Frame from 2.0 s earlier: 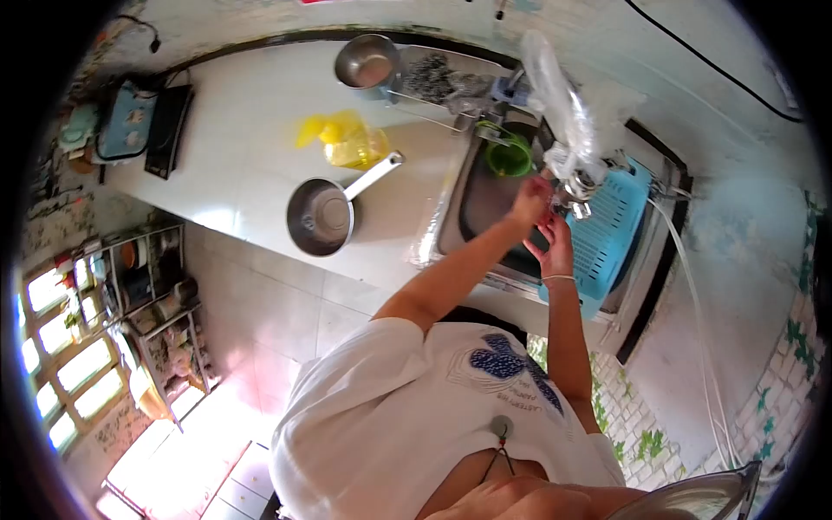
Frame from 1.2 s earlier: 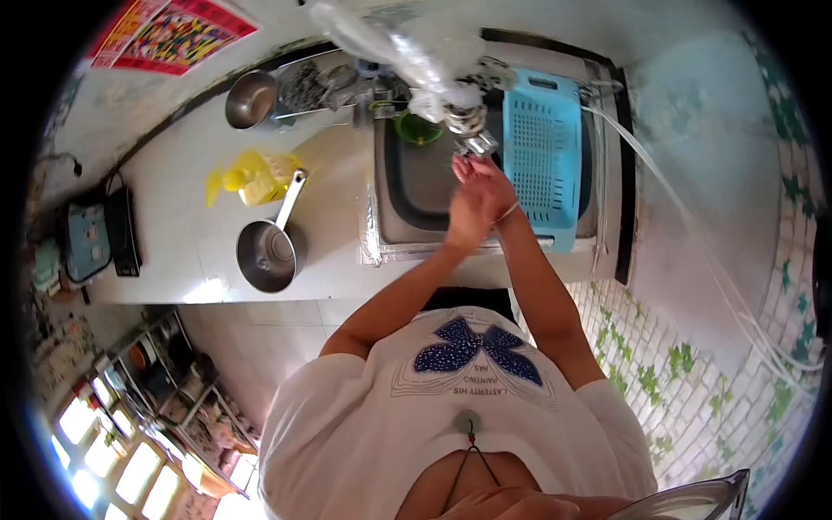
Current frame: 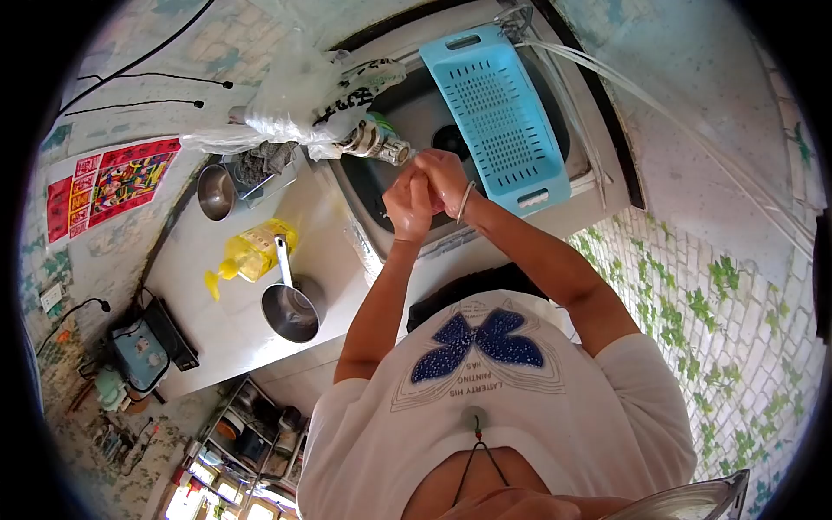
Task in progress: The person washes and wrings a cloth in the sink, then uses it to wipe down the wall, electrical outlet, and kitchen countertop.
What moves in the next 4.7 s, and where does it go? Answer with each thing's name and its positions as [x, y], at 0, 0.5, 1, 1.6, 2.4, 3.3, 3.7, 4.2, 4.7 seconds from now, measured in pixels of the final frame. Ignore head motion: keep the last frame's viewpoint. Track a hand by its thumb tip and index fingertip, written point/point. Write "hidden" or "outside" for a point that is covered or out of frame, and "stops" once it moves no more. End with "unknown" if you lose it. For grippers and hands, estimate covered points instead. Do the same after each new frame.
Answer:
pink cloth: [430, 195] [420, 176] [456, 183] [442, 240] [399, 252] [379, 237] [445, 341] [423, 217] [421, 207]
left hand: [417, 173]/[425, 171] [340, 154]/[344, 146] [439, 212]/[437, 190] [447, 270]/[442, 239] [433, 263]/[417, 281] [399, 235]/[384, 212] [411, 344]/[490, 321] [446, 236]/[438, 230] [420, 224]/[407, 197]
right hand: [416, 160]/[413, 170] [419, 182]/[428, 165] [465, 172]/[465, 154] [446, 250]/[432, 226] [389, 230]/[390, 223] [421, 227]/[416, 217] [421, 287]/[441, 300] [433, 197]/[428, 190] [442, 208]/[444, 202]

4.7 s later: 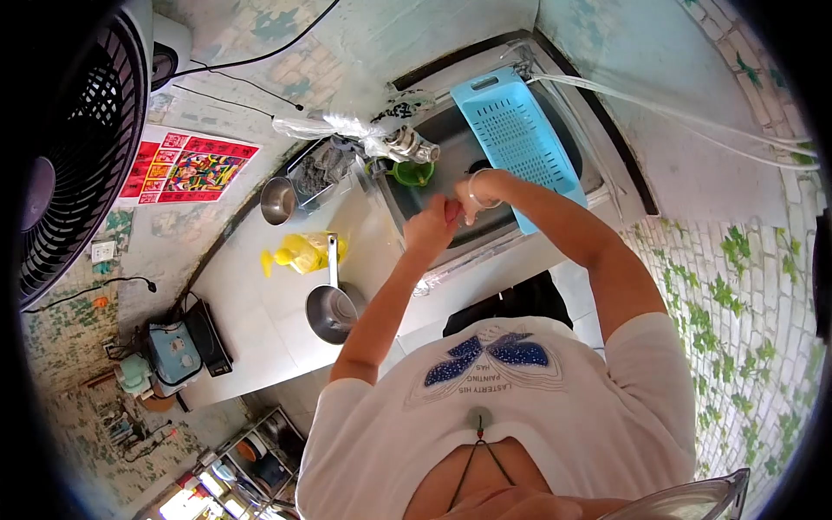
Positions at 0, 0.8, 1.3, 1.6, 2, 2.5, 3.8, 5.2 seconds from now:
pink cloth: [452, 211] [505, 338] [436, 395] [396, 436] [373, 437] [325, 410] [333, 410] [246, 366]
long-handled steel saucepan: [335, 313] [335, 313] [335, 313] [335, 313] [333, 310] [283, 261] [266, 252] [266, 252]
small blue steel pot: [281, 200] [281, 200] [281, 200] [281, 200] [281, 200] [281, 200] [252, 198] [258, 251]
left hand: [451, 223]/[441, 200] [490, 324]/[484, 324] [429, 400]/[422, 386] [383, 437]/[384, 428] [360, 436]/[364, 428] [314, 409]/[321, 401] [324, 410]/[330, 404] [260, 361]/[249, 357]
right hand: [471, 213]/[472, 209] [509, 339]/[503, 332] [445, 393]/[442, 386] [406, 392]/[409, 387] [351, 313]/[364, 304] [286, 291]/[288, 294] [262, 217]/[260, 212] [286, 332]/[292, 328]

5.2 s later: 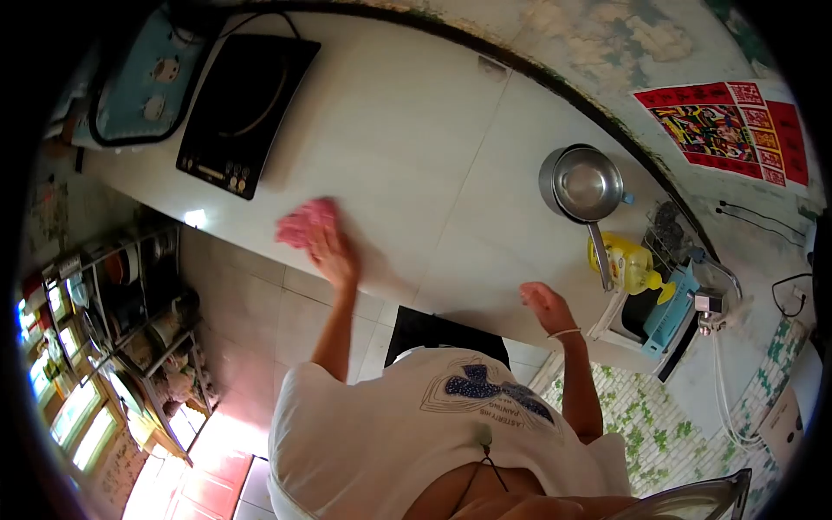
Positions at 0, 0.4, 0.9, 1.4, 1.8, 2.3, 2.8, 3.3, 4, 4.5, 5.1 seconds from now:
pink cloth: [307, 222] [497, 118] [306, 121] [425, 278] [554, 364] [618, 279] hidden hidden hidden hidden hidden
left hand: [345, 237]/[332, 216] [506, 150]/[514, 125] [330, 124]/[316, 102] [424, 263]/[427, 256] [545, 346]/[558, 340] [380, 123]/[359, 105] [372, 103]/[349, 87] [373, 98]/[348, 82] unknown
right hand: [529, 294]/[526, 288] [527, 286]/[522, 284] [517, 291]/[515, 287] [515, 338]/[509, 330] [576, 356]/[565, 330] [667, 296]/[657, 250] unknown

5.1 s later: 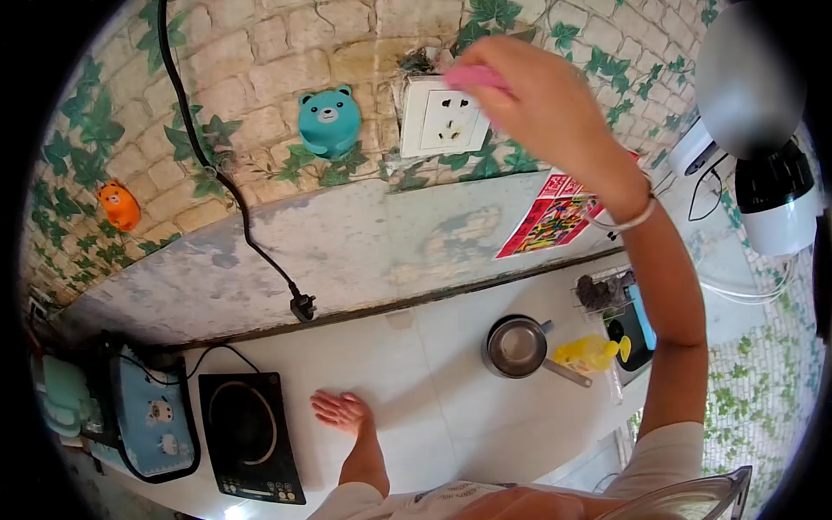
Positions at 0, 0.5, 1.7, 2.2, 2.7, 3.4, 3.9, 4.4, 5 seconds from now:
pink cloth: [477, 79] [432, 81] [466, 82] [473, 80] [441, 95] [304, 126] [330, 117] [333, 129] [462, 250]
right hand: [473, 83]/[471, 69] [429, 86]/[431, 70] [451, 88]/[447, 75] [450, 86]/[445, 73] [432, 93]/[441, 85] [326, 125]/[314, 120] [338, 122]/[326, 118] [332, 123]/[329, 116] [466, 228]/[459, 211]

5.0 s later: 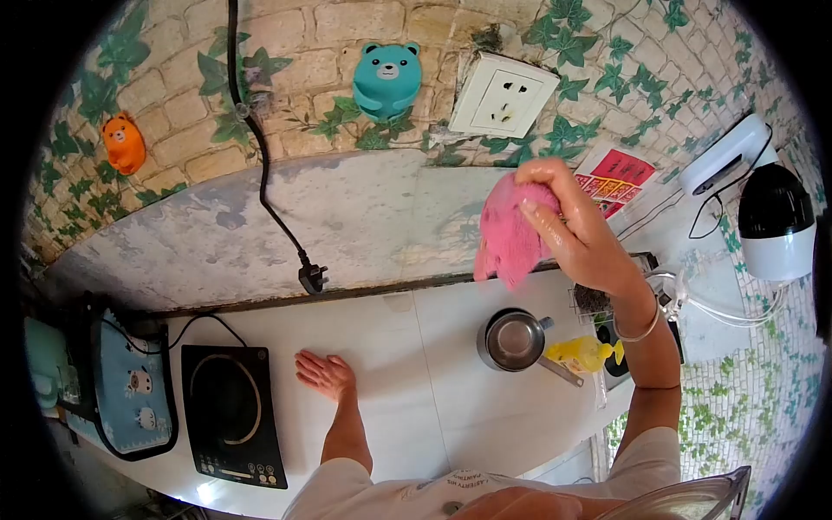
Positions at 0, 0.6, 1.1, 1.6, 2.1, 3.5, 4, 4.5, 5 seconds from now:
pink cloth: [514, 230] [451, 133] [464, 251] [442, 396] [487, 98] [539, 120] [517, 149] [511, 152] [572, 102]
left hand: [328, 359]/[301, 353] [327, 357]/[301, 350] [326, 357]/[301, 351] [446, 384]/[445, 365] [493, 94]/[483, 57] [515, 112]/[558, 108] [503, 141]/[531, 139] [508, 147]/[531, 144] [560, 91]/[593, 88]
right hand: [521, 209]/[514, 191] [463, 134]/[453, 116] [461, 250]/[464, 230] [470, 400]/[466, 388] [545, 386]/[546, 386] stops

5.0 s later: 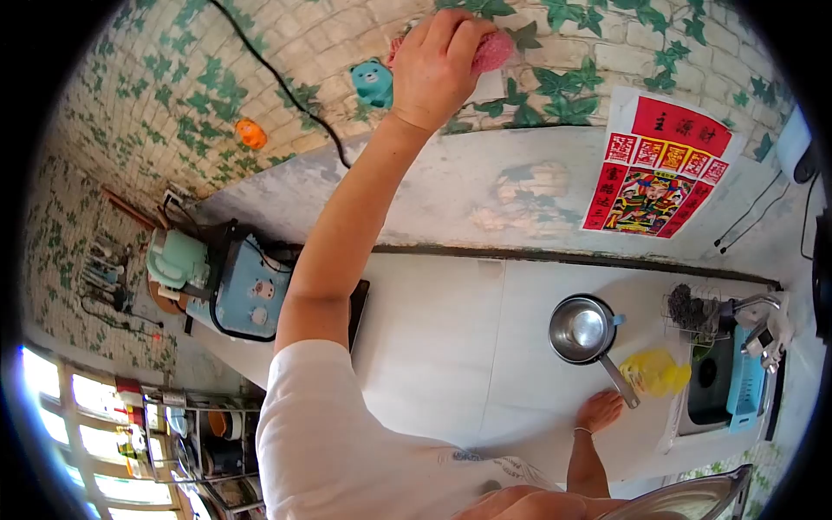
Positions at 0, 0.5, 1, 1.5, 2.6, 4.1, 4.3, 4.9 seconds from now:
pink cloth: [481, 51] [444, 230] [330, 322] [222, 219] [243, 134] [336, 87] [337, 71] [318, 92]
left hand: [473, 46]/[485, 30] [443, 208]/[450, 217] [301, 305]/[323, 302] [216, 218]/[220, 202] [233, 125]/[223, 115] [214, 84]/[190, 71] [212, 90]/[191, 73] [218, 83]/[198, 66]
right hand: [606, 393]/[611, 395] [606, 394]/[610, 397] [574, 397]/[578, 398] [457, 398]/[463, 401] [463, 395]/[469, 396] [351, 80]/[328, 66] [351, 59]/[341, 40] [334, 86]/[314, 75]

